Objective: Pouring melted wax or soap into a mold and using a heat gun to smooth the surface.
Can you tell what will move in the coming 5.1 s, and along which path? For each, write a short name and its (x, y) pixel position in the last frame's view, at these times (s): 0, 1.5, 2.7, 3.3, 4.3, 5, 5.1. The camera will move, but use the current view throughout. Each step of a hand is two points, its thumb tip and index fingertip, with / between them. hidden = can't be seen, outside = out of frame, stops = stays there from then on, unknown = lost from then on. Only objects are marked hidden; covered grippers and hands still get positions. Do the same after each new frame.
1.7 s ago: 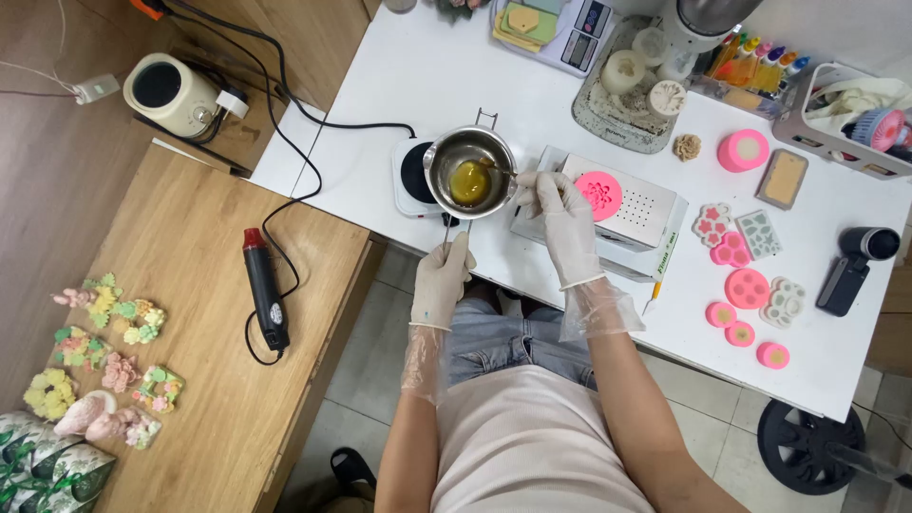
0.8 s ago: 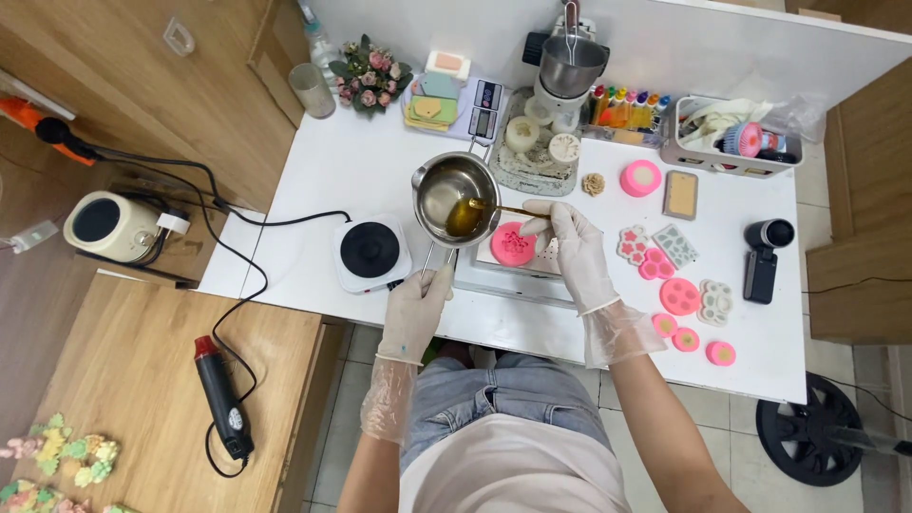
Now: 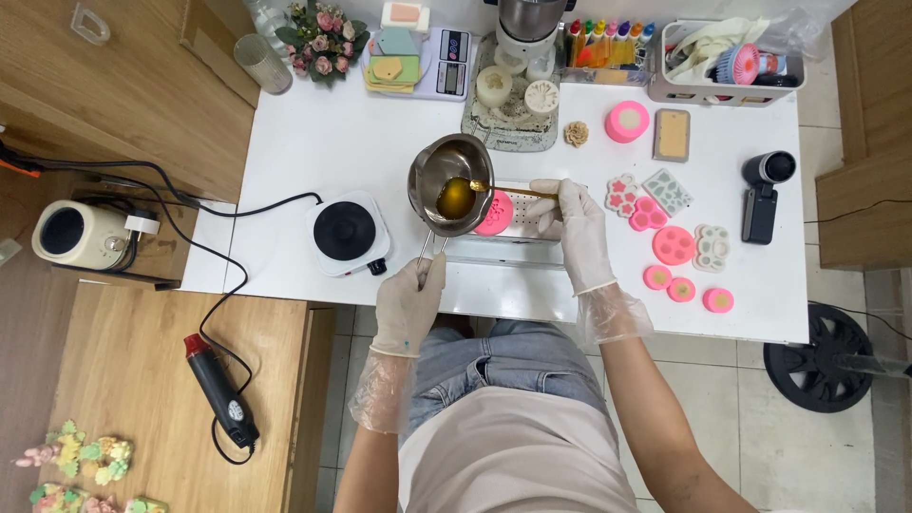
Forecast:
thin gold spoon: (513, 191) (506, 203) (528, 211) (523, 210) (502, 201) stops
right hand: (568, 180)/(535, 188) (562, 182)/(530, 205) (593, 193)/(560, 213) (574, 203)/(546, 219) (566, 185)/(534, 204) stops

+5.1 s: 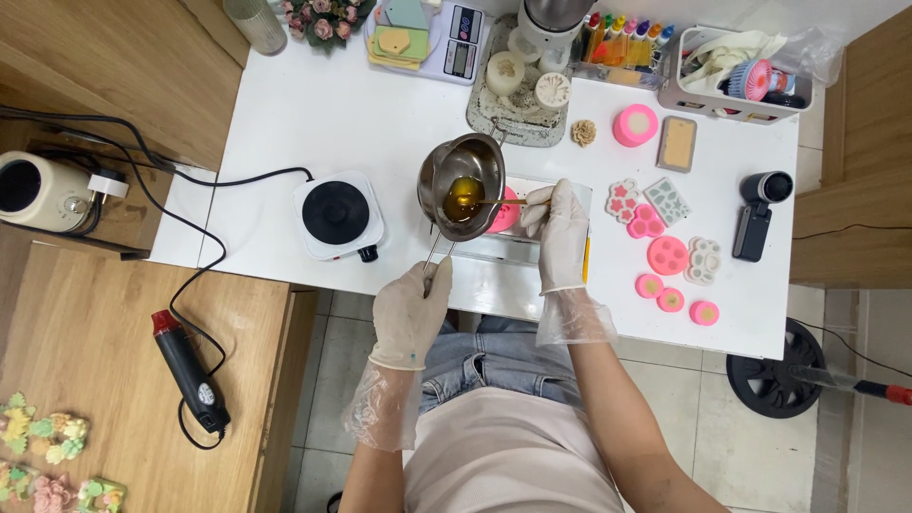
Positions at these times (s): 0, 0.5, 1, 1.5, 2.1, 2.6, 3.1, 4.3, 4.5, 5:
small steel melting pot with wire handle: (463, 187) (450, 183) (446, 184) (447, 185) (455, 185) (464, 184) (458, 186) (439, 186) (443, 186) (466, 188)
thin gold spoon: (503, 201) (522, 198) (533, 205) (520, 212) (505, 196) (503, 197) (508, 196) (516, 212) (521, 210) (505, 204)
left hand: (448, 265)/(438, 278) (437, 261)/(428, 274) (434, 261)/(425, 274) (435, 262)/(425, 276) (443, 261)/(432, 276) (450, 262)/(436, 282) (444, 262)/(435, 281) (427, 263)/(419, 277) (433, 263)/(423, 281) (451, 265)/(440, 285)
right hand: (565, 184)/(532, 201) (595, 183)/(559, 200) (599, 194)/(564, 212) (552, 215)/(540, 228) (572, 180)/(540, 197) (563, 179)/(530, 197) (580, 178)/(545, 197) (554, 213)/(540, 229) (573, 206)/(545, 222) (575, 187)/(541, 206)

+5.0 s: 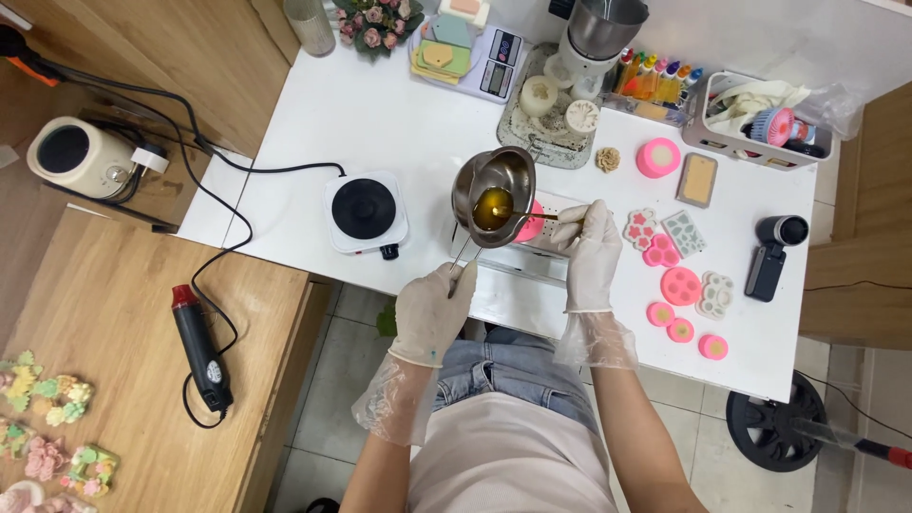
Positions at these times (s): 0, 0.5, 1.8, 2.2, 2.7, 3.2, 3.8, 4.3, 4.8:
small steel melting pot with wire handle: (494, 197) (498, 198) (494, 195) (494, 194) (481, 193) (464, 192) (468, 193) (484, 199) (489, 198)
thin gold spoon: (530, 215) (533, 216) (527, 219) (528, 217) (544, 211) (550, 217) (539, 220) (525, 217) (525, 217)
left hand: (473, 269)/(459, 289) (477, 272)/(462, 288) (473, 271)/(458, 288) (473, 270)/(460, 288) (463, 266)/(449, 285) (450, 265)/(438, 280) (453, 267)/(442, 282) (464, 271)/(453, 287) (469, 271)/(456, 289)
right hand: (600, 204)/(564, 220) (602, 208)/(567, 221) (593, 208)/(562, 223) (597, 204)/(565, 219) (619, 202)/(582, 217) (618, 208)/(582, 224) (587, 223)/(565, 236) (595, 208)/(560, 224) (591, 206)/(558, 222)

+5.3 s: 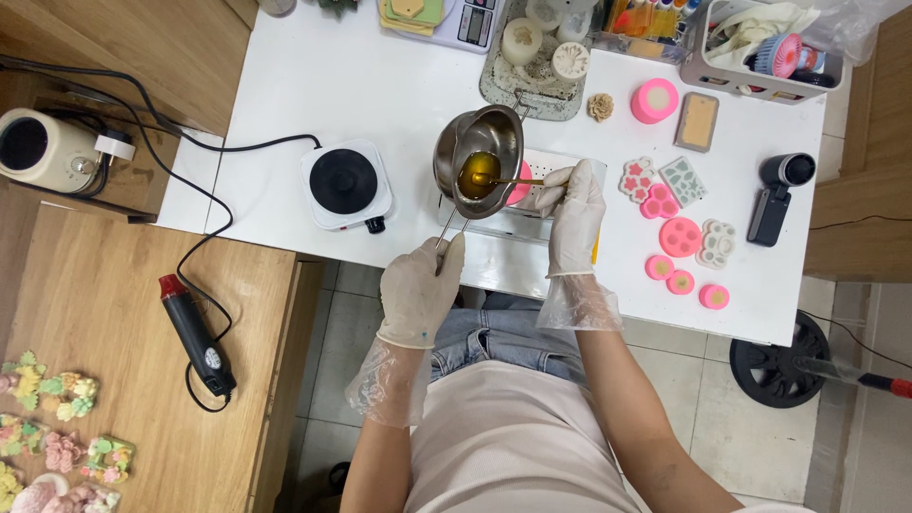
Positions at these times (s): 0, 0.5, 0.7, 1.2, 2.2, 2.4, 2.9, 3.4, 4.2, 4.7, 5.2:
small steel melting pot with wire handle: (480, 161) (473, 160) (464, 157) (453, 158) (461, 159) (464, 159) (469, 159) (476, 160) (459, 162) stops
thin gold spoon: (519, 181) (523, 176) (530, 173) (545, 182) (541, 183) (539, 180) (514, 182) (510, 181) (546, 181) stops
right hand: (586, 165)/(550, 183) (600, 161)/(565, 179) (610, 160)/(573, 178) (621, 171)/(581, 188) (602, 184)/(568, 199) (620, 176)/(579, 190) (585, 170)/(550, 187) (579, 166)/(545, 184) (626, 172)/(586, 188) (622, 180)/(585, 196) (589, 190)/(569, 208)

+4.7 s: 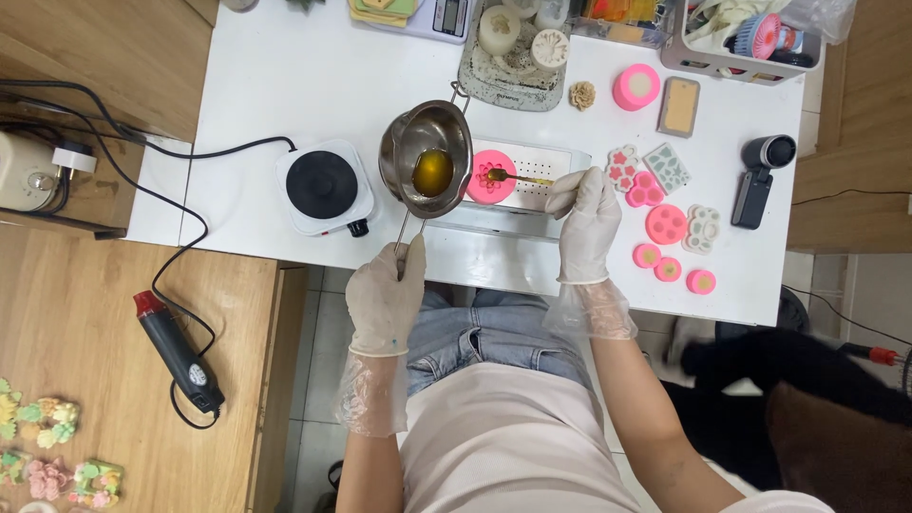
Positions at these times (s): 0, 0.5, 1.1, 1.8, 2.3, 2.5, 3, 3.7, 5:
small steel melting pot with wire handle: (428, 160) (428, 160) (445, 160) (450, 161) (448, 160) (434, 160) (422, 160) (429, 162) (447, 163)
thin gold spoon: (524, 178) (518, 180) (489, 178) (489, 179) (501, 176) (508, 175) (514, 178) (517, 174) (489, 179)
right hand: (596, 172)/(560, 190) (562, 184)/(544, 203) (559, 161)/(523, 184) (563, 160)/(528, 182) (577, 158)/(543, 177) (587, 158)/(550, 177) (583, 166)/(550, 186) (591, 167)/(554, 185) (560, 160)/(525, 180)

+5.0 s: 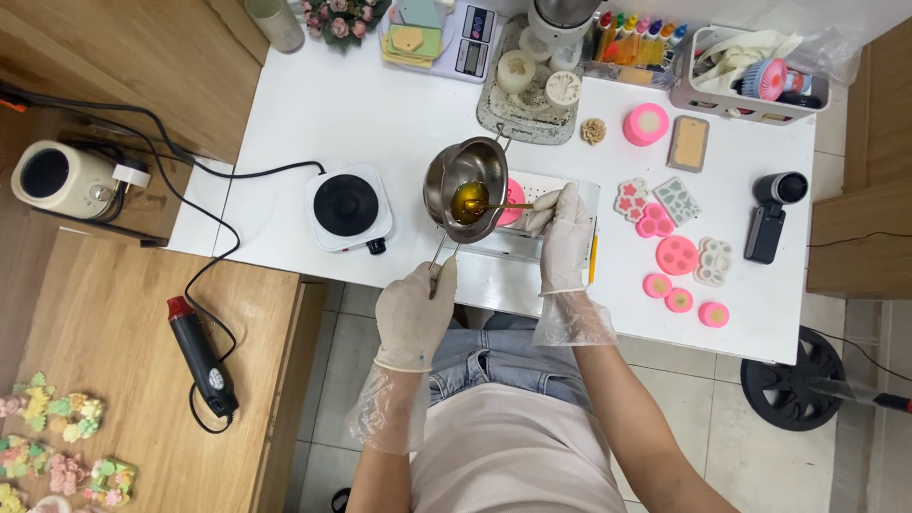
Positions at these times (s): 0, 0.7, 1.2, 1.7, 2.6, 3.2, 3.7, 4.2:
small steel melting pot with wire handle: (467, 190) (451, 177) (451, 176) (452, 180) (456, 179) (458, 181) (444, 185) (440, 186)
thin gold spoon: (506, 205) (531, 199) (535, 205) (527, 207) (502, 199) (499, 202) (524, 202) (529, 206)
left hand: (452, 266)/(439, 282) (438, 252)/(425, 264) (439, 249)/(429, 263) (438, 254)/(430, 272) (443, 259)/(432, 277) (444, 262)/(433, 279) (435, 258)/(427, 277) (433, 260)/(425, 277)
right hand: (573, 188)/(540, 207) (602, 188)/(566, 206) (582, 207)/(558, 224) (582, 208)/(555, 226) (570, 183)/(536, 203) (566, 183)/(534, 202) (600, 187)/(566, 206) (593, 203)/(563, 218)

